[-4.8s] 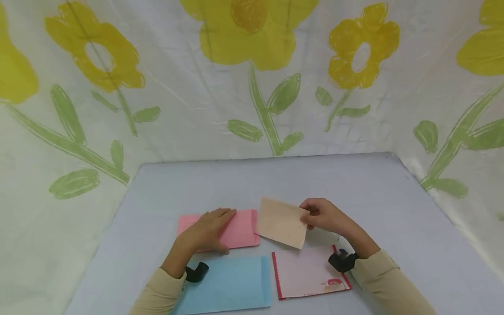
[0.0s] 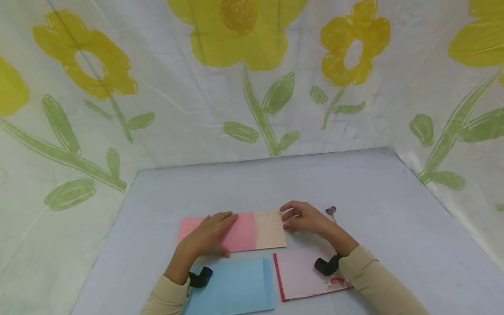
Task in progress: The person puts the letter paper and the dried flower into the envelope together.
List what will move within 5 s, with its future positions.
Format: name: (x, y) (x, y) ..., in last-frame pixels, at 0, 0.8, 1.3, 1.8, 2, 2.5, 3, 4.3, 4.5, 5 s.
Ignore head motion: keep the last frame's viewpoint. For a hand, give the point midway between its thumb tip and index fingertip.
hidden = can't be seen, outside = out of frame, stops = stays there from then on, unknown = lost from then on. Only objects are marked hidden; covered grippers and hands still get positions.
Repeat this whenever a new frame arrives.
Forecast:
beige letter paper: (269, 229) (266, 229) (264, 230) (262, 231) (262, 231) (259, 230) (257, 231) hidden hidden hidden
right hand: (279, 218) (275, 217) (270, 219) (266, 220) (265, 220) (262, 220) (257, 221) (320, 203) (327, 208) (327, 207)

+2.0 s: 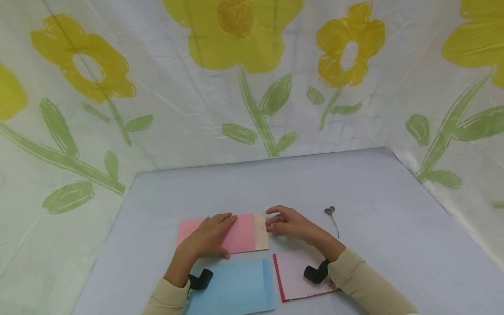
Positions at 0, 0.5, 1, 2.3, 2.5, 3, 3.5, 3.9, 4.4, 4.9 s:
dried purple flower: (333, 219) (333, 219) (333, 219) (333, 219) (333, 219) (336, 222) (336, 210) (324, 214) (312, 218) (296, 220)
right hand: (264, 221) (261, 220) (256, 222) (318, 203) (325, 208) (325, 207) (321, 196) (316, 199) (311, 206) (301, 209)

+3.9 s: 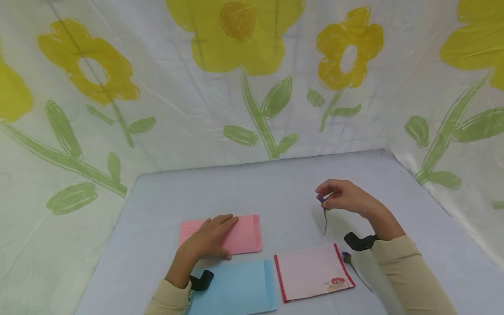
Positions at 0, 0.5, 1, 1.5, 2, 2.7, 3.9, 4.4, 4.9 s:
dried purple flower: (324, 212) (313, 216) (298, 218) (286, 222) (280, 224) (273, 226) (261, 228) (258, 229) (256, 230)
right hand: (317, 200) (312, 207) (302, 210) (294, 216) (288, 218) (280, 220) (263, 223) (258, 224) (254, 224)

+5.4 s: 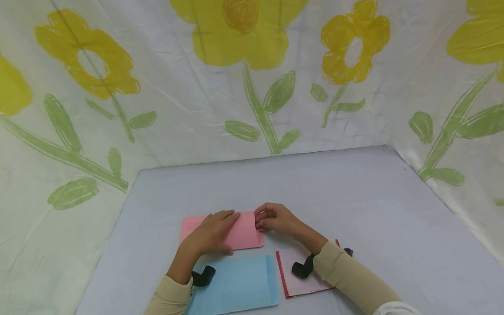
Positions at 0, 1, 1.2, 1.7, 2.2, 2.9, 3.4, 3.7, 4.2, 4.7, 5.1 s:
pale pink letter paper with red edges: (301, 281) (301, 281) (301, 281) (301, 281) (325, 272) (327, 273) (319, 260) (316, 269) (316, 279) (311, 279) (310, 279)
right hand: (254, 219) (304, 232) (317, 233) (322, 252) (325, 254) (330, 247) (325, 243) (320, 249) (319, 257) (316, 258) (323, 258)

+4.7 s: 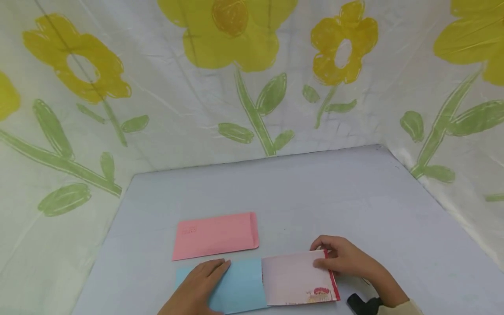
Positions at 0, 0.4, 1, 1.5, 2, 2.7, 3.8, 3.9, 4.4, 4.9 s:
pale pink letter paper with red edges: (298, 278) (297, 278) (293, 278) (290, 278) (286, 279) (281, 279) (277, 280) stops
right hand: (311, 258) (318, 258) (315, 257) (311, 258) (308, 260) (302, 260) (294, 264) (293, 264) stops

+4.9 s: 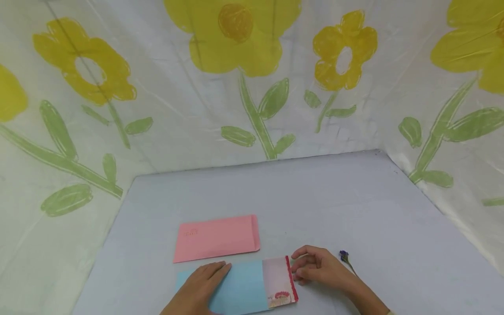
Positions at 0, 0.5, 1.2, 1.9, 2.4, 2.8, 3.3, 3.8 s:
right hand: (291, 266) (291, 264) (287, 270) (279, 274) (273, 276) (270, 278) (267, 278) (324, 239)

